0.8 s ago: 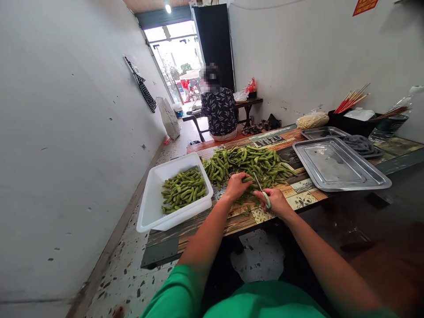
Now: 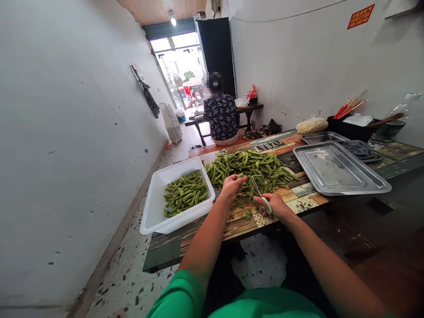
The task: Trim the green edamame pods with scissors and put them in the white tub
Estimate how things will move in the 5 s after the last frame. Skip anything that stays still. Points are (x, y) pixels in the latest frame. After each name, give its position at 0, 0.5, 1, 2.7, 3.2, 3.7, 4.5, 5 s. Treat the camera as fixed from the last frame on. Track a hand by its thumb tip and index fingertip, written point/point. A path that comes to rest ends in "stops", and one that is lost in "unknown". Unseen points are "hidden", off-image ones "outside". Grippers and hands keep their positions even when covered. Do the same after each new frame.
handful of green edamame pods: (240, 177) (246, 179) (243, 184) (243, 182) (242, 180) (214, 163) hidden hidden
left hand: (249, 176)/(242, 178) (255, 180)/(247, 184) (248, 178)/(243, 180) (252, 178)/(245, 181) (251, 178)/(245, 180) (210, 161)/(209, 158) (247, 185)/(248, 184) (252, 182)/(251, 186)
right hand: (253, 198)/(259, 205) (252, 197)/(261, 205) (258, 191)/(261, 198) (255, 194)/(258, 203) (256, 196)/(260, 203) (260, 190)/(261, 199) (255, 194)/(259, 201) (254, 195)/(258, 203)

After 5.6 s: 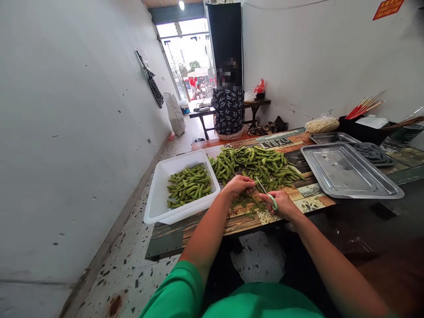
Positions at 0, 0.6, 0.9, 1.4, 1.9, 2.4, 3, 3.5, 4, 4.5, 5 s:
scissors with pale green handles: (267, 194) (268, 193) (270, 193) (276, 189) (269, 193) stops
handful of green edamame pods: (253, 183) (256, 181) (255, 183) (258, 188) (255, 179) (254, 181) (250, 181) (253, 180) (250, 179) (248, 175) (252, 180)
left hand: (259, 184)/(255, 185) (260, 178)/(255, 178) (259, 179)/(253, 179) (260, 192)/(262, 189) (258, 179)/(257, 181) (256, 182)/(254, 184) (251, 181)/(251, 184) (258, 182)/(256, 181) (255, 180)/(254, 179) (255, 171)/(251, 173) (258, 174)/(252, 177)
right hand: (258, 196)/(267, 204) (259, 193)/(264, 199) (261, 192)/(268, 200) (268, 186)/(269, 193) (260, 193)/(264, 199) (261, 191)/(265, 198) (260, 194)/(264, 199) stops

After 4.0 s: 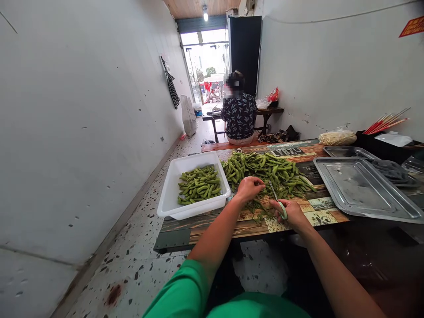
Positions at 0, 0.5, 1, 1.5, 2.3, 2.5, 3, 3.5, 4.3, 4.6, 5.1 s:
scissors with pale green handles: (278, 201) (278, 202) (278, 203) (280, 202) (284, 199) (281, 199) (279, 201) (279, 200) (286, 197) (289, 198) (280, 200)
left hand: (264, 186)/(263, 186) (266, 177)/(261, 179) (269, 181)/(261, 183) (267, 181)/(264, 181) (266, 188)/(263, 185) (266, 185)/(263, 183) (272, 188)/(271, 187) (270, 178)/(264, 184) (262, 178)/(259, 178) (269, 180)/(267, 182) (268, 182)/(263, 183)
right hand: (268, 201)/(273, 208) (269, 201)/(272, 207) (269, 201)/(272, 208) (271, 198)/(274, 207) (276, 196)/(275, 203) (274, 196)/(274, 204) (271, 198)/(274, 206) (271, 197)/(274, 206) (279, 193)/(278, 202) (284, 191)/(279, 200) (272, 197)/(274, 205)

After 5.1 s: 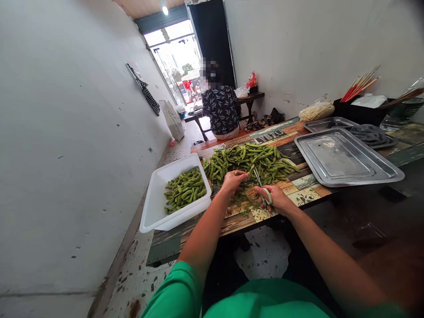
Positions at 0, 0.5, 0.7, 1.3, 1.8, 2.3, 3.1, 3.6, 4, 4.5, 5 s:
left hand: (250, 173)/(247, 175) (252, 175)/(248, 178) (254, 174)/(250, 177) (251, 169)/(249, 173) (253, 173)/(250, 175) (254, 171)/(249, 176) (248, 173)/(248, 172) (252, 179)/(250, 177) (252, 174)/(250, 180) (250, 179)/(250, 183) (252, 178)/(251, 185)

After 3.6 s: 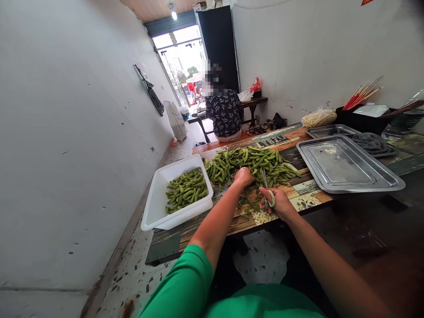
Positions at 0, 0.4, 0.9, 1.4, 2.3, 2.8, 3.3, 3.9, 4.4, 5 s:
scissors with pale green handles: (268, 190) (263, 192) (261, 193) (261, 196) (264, 192) stops
handful of green edamame pods: (251, 177) (247, 180) (246, 183) (247, 184) (246, 180) hidden hidden hidden hidden hidden
left hand: (254, 182)/(251, 180) (254, 177)/(252, 183) (252, 182)/(251, 186) (253, 181)/(252, 188) (255, 179)/(248, 180) (194, 163)/(183, 155) (252, 186)/(252, 178) (253, 179)/(251, 179) (255, 182)/(251, 183) (247, 173)/(240, 175)
right hand: (258, 189)/(262, 195) (253, 191)/(258, 198) (252, 194)/(258, 201) (251, 195)/(261, 204) (254, 190)/(258, 199) (255, 190)/(260, 197) (255, 192)/(261, 198) (253, 191)/(258, 198) stops

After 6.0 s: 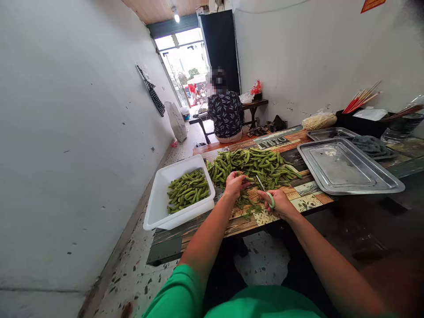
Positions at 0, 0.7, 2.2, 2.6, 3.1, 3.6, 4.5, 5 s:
left hand: (245, 176)/(243, 173) (254, 177)/(252, 177) (253, 177)/(249, 178) (255, 177)/(249, 178) (251, 178)/(246, 180) (253, 174)/(252, 172) (254, 182)/(246, 184) (255, 179)/(249, 179)

